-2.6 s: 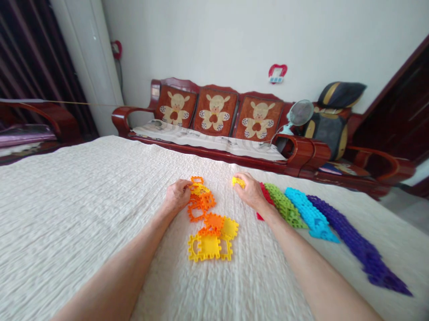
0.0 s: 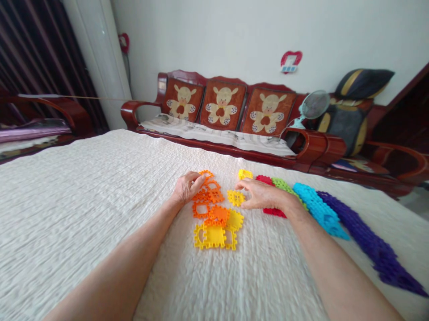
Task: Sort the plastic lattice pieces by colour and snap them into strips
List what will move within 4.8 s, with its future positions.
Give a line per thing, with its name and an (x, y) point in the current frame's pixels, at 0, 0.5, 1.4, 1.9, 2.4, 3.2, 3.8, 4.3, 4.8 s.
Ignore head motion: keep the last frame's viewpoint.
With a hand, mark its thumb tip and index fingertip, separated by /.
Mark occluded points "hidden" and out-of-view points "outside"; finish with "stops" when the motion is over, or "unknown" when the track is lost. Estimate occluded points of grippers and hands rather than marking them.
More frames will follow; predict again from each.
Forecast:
yellow open-frame lattice piece: (237, 197) (242, 192) (244, 175) hidden hidden hidden hidden hidden hidden
yellow square-frame lattice piece: (234, 199) (234, 199) (234, 199) (235, 196) (236, 195) (244, 182) (246, 176) hidden hidden
right hand: (244, 205)/(234, 194) (246, 200)/(239, 190) (246, 183)/(242, 177) (237, 205)/(230, 191) (236, 202)/(234, 195) (244, 188)/(237, 177) (247, 180)/(245, 167) (247, 178)/(245, 168) (236, 224)/(234, 212)

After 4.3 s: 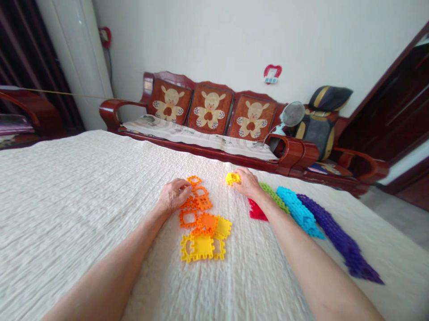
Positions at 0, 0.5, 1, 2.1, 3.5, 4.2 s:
solid yellow lattice tile: (223, 227) (223, 227) (225, 226) (232, 225) (231, 186) (225, 201)
right hand: (235, 182)/(233, 172) (224, 230)/(222, 218) (229, 224)/(229, 219) (239, 236)/(229, 217) (233, 193)/(230, 183) (231, 184)/(231, 169)

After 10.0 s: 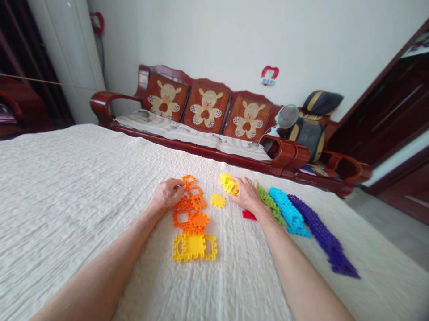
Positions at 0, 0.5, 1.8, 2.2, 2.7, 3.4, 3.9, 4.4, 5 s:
right hand: (233, 193)/(234, 180) (232, 193)/(230, 181) (233, 192)/(232, 183) (235, 186)/(229, 181) (236, 183)/(233, 177) (234, 182)/(233, 180) (221, 174)/(219, 171) (223, 173)/(221, 175) (239, 168)/(235, 165)

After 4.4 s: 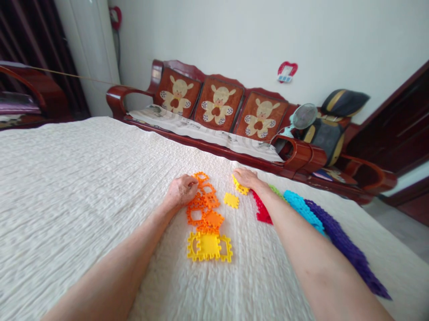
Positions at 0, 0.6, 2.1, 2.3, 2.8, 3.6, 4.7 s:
right hand: (235, 172)/(234, 175) (255, 168)/(250, 165) (248, 186)/(249, 184) (249, 185)/(250, 183) (236, 188)/(232, 184) (230, 207)/(231, 193) (231, 204)/(235, 190)

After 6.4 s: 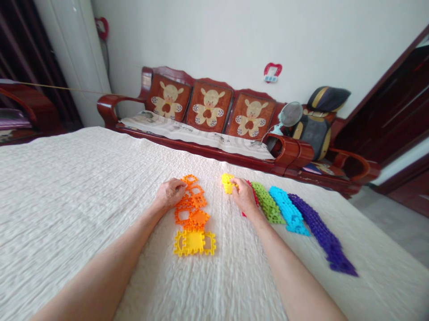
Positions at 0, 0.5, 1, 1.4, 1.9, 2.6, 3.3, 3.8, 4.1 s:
solid yellow lattice tile: (194, 242) (194, 242) (194, 242) (194, 242) (191, 240) (186, 242) (181, 246) (184, 247) (181, 252)
yellow open-frame lattice piece: (208, 243) (208, 243) (206, 244) (205, 245) (203, 249) (200, 249) hidden hidden hidden
left hand: (182, 188)/(186, 187) (182, 187)/(186, 187) (182, 186)/(187, 187) (180, 187)/(185, 184) (168, 207)/(176, 204) (168, 215)/(177, 215) (173, 201)/(182, 198) stops
right hand: (236, 188)/(229, 182) (223, 192)/(219, 189) (196, 256)/(192, 237) (197, 256)/(197, 234) (195, 254)/(195, 234) (195, 256)/(192, 237) (188, 267)/(185, 245) (180, 274)/(185, 248) (187, 271)/(181, 251)

